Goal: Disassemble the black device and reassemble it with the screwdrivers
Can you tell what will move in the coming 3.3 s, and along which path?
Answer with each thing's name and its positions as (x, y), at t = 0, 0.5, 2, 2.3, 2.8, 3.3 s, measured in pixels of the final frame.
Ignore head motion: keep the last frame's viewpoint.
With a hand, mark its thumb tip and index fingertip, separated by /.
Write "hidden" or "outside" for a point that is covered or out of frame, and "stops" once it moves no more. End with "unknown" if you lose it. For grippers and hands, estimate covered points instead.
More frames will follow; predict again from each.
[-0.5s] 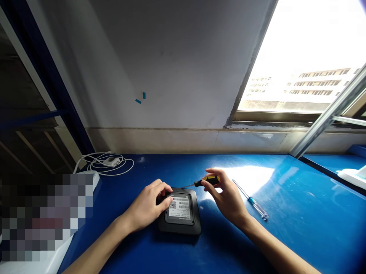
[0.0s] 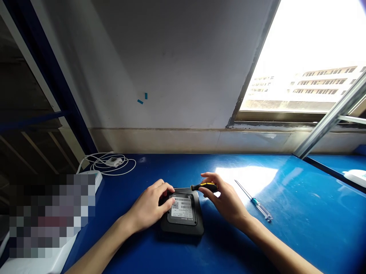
left hand: (173, 199)/(174, 195) (173, 199)/(174, 196) (167, 190)/(169, 193) (161, 193)/(165, 200) (156, 202)/(169, 214) (154, 201)/(167, 214)
right hand: (200, 186)/(200, 178) (201, 185)/(200, 177) (207, 179)/(207, 171) (203, 186)/(202, 170) (203, 189)/(200, 170) (203, 190)/(201, 170)

